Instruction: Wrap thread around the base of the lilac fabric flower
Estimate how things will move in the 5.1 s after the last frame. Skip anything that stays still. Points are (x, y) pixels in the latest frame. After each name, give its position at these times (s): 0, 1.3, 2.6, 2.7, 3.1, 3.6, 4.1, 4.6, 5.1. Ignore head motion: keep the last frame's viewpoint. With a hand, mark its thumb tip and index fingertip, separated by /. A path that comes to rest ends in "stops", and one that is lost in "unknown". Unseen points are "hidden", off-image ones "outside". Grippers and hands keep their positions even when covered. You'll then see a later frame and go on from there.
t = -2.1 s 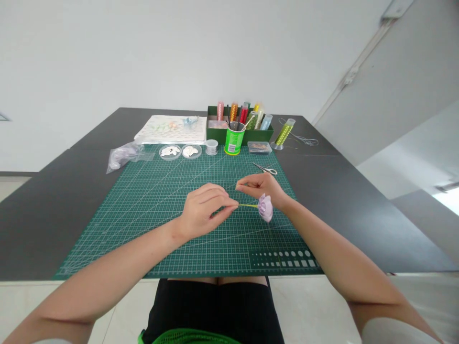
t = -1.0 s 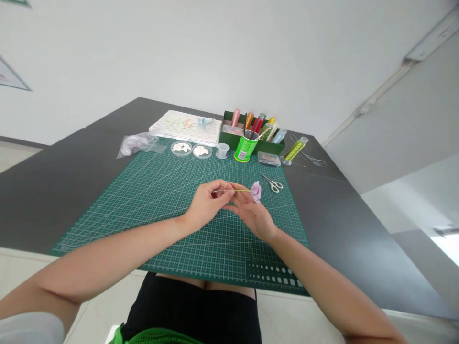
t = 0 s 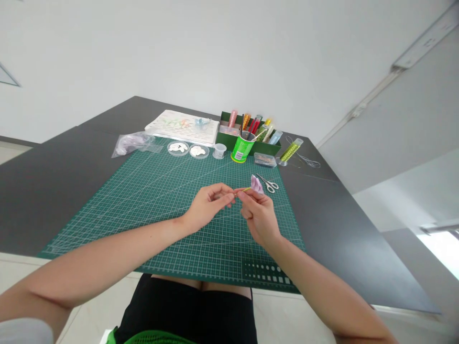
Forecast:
lilac fabric flower with green stem: (256, 184) (248, 176) (255, 212) (256, 214) (263, 212) (248, 180) (240, 172) (244, 193) (252, 215)
thin green thread: (239, 210) (234, 190) (244, 196) (243, 196) (238, 197) (227, 194) (227, 197) (236, 200) (241, 194)
left hand: (237, 195)/(236, 200) (234, 190)/(230, 196) (230, 208)/(227, 215) (231, 210)/(228, 216) (235, 207)/(232, 214) (223, 185)/(221, 192) (216, 178)/(216, 184) (221, 195)/(219, 199) (228, 209)/(227, 214)
right hand: (238, 192)/(236, 195) (236, 192)/(234, 195) (254, 185)/(248, 184) (253, 184)/(246, 182) (243, 186)/(234, 187) (232, 202)/(226, 205) (235, 216)/(228, 219) (251, 206)/(240, 207) (254, 184)/(242, 181)

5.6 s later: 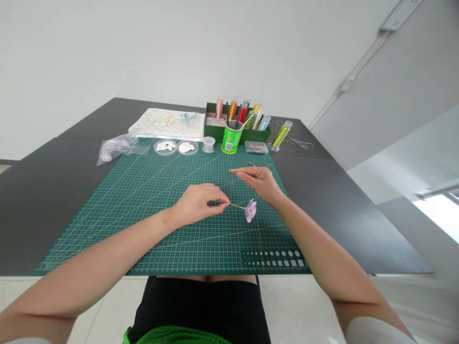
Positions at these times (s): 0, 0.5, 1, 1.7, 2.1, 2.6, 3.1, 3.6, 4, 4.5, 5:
lilac fabric flower with green stem: (250, 210) (240, 177) (236, 172) (237, 177) (238, 190) (247, 204) (245, 184) (244, 188) (243, 188) (241, 184) (241, 184)
thin green thread: (231, 187) (220, 186) (215, 191) (224, 188) (226, 182) (229, 190) (223, 189) (227, 193) (242, 210) (226, 212) (226, 211)
left hand: (227, 204)/(228, 207) (215, 182)/(216, 187) (213, 179)/(214, 185) (214, 183)/(214, 188) (217, 188)/(217, 192) (224, 197)/(225, 202) (220, 186)/(221, 191) (223, 187)/(218, 194) (225, 187)/(217, 193) stops
right hand: (235, 174)/(228, 172) (224, 192)/(218, 192) (217, 205)/(210, 206) (231, 190)/(225, 195) (234, 180)/(224, 180) (257, 163)/(227, 182) (248, 163)/(219, 195) (241, 167)/(211, 199) (246, 160)/(228, 185) (230, 181)/(223, 177) (225, 188)/(217, 180)

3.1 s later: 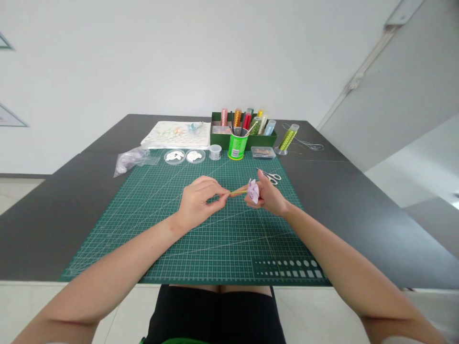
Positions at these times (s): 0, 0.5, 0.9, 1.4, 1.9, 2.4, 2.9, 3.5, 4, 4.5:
lilac fabric flower with green stem: (252, 191) (253, 194) (251, 195) (249, 191) (249, 191) (240, 177) (237, 172) (242, 183) (260, 215) (257, 197)
thin green thread: (232, 196) (235, 199) (252, 217) (235, 219) (235, 218) (221, 189) (224, 191) (237, 189) (244, 193) (235, 192)
left hand: (228, 193)/(229, 198) (231, 195)/(227, 201) (233, 194)/(225, 200) (231, 193)/(224, 198) (230, 192)/(225, 198) (219, 184)/(218, 189) (216, 181)/(217, 187) (220, 189)/(221, 195) (236, 209)/(236, 213) (231, 201)/(233, 203)
right hand: (255, 169)/(228, 202) (249, 174)/(220, 206) (253, 166)/(236, 192) (238, 188)/(231, 184) (233, 195)/(225, 187) (230, 195)/(217, 197) (230, 204)/(222, 211) (252, 189)/(256, 202) (256, 172)/(246, 180) (239, 184)/(233, 189)

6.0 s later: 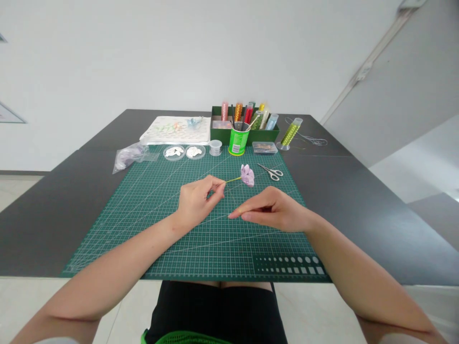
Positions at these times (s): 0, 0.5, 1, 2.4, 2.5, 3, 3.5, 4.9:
lilac fabric flower with green stem: (246, 176) (256, 200) (263, 205) (250, 184) (250, 184) (250, 183) (248, 182) (251, 172)
thin green thread: (229, 200) (239, 191) (241, 187) (257, 226) (257, 225) (236, 186) hidden (237, 203)
left hand: (223, 185)/(223, 188) (234, 197)/(235, 197) (238, 200)/(239, 201) (225, 184)/(225, 191) (225, 184)/(225, 191) (225, 183)/(224, 191) (224, 184)/(224, 191) (234, 184)/(234, 195)
right hand: (240, 219)/(228, 220) (248, 192)/(236, 191) (264, 167)/(237, 178) (243, 176)/(229, 188) (244, 175)/(239, 187) (246, 184)/(241, 187) (234, 198)/(225, 184) (234, 184)/(235, 189)

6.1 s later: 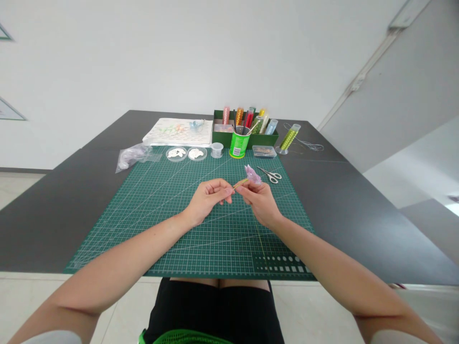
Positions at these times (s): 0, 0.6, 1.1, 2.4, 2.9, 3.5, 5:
lilac fabric flower with green stem: (252, 175) (258, 185) (247, 171) (243, 170) (247, 183) (259, 212) (237, 163)
thin green thread: (237, 193) (238, 195) (232, 187) (231, 188) (238, 191) (242, 196) (229, 185)
left hand: (236, 189)/(232, 196) (239, 194)/(233, 200) (232, 184)/(227, 189) (226, 183)/(224, 187) (227, 194)/(227, 197) (238, 208)/(236, 212) (219, 176)/(218, 172)
right hand: (233, 187)/(236, 192) (233, 189)/(236, 192) (233, 189)/(235, 194) (237, 192)/(237, 201) (242, 188)/(246, 198) (243, 181)/(252, 192) (238, 197)/(237, 204)

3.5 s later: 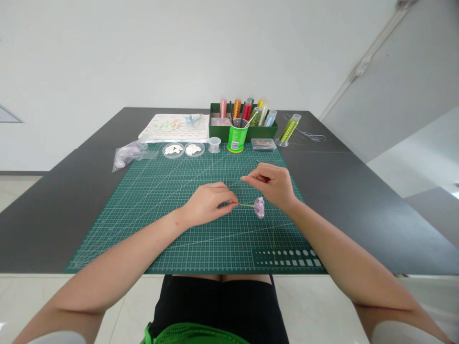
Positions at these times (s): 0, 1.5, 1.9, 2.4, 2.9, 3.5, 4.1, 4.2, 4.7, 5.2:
lilac fabric flower with green stem: (258, 206) (234, 157) (236, 160) (241, 165) (248, 170) (244, 167) (244, 168) (245, 169) (241, 165) (242, 167)
thin green thread: (240, 191) (226, 181) (228, 184) (229, 190) (252, 229) (256, 232) (256, 230) (257, 230) (228, 183) (227, 188)
left hand: (236, 204)/(235, 207) (216, 172)/(215, 167) (217, 174)/(219, 171) (223, 178)/(224, 178) (227, 185)/(232, 182) (230, 184)/(232, 185) (233, 184)/(233, 190) (232, 183)/(232, 189) (225, 178)/(225, 184) (222, 178)/(223, 183)
right hand: (240, 175)/(251, 186) (236, 193)/(235, 199) (234, 196)/(234, 203) (232, 182)/(225, 177) (223, 184)/(220, 189) (231, 178)/(229, 182) (232, 180)/(229, 184) (232, 181)/(229, 184) (233, 192)/(228, 193) (230, 202)/(228, 203)

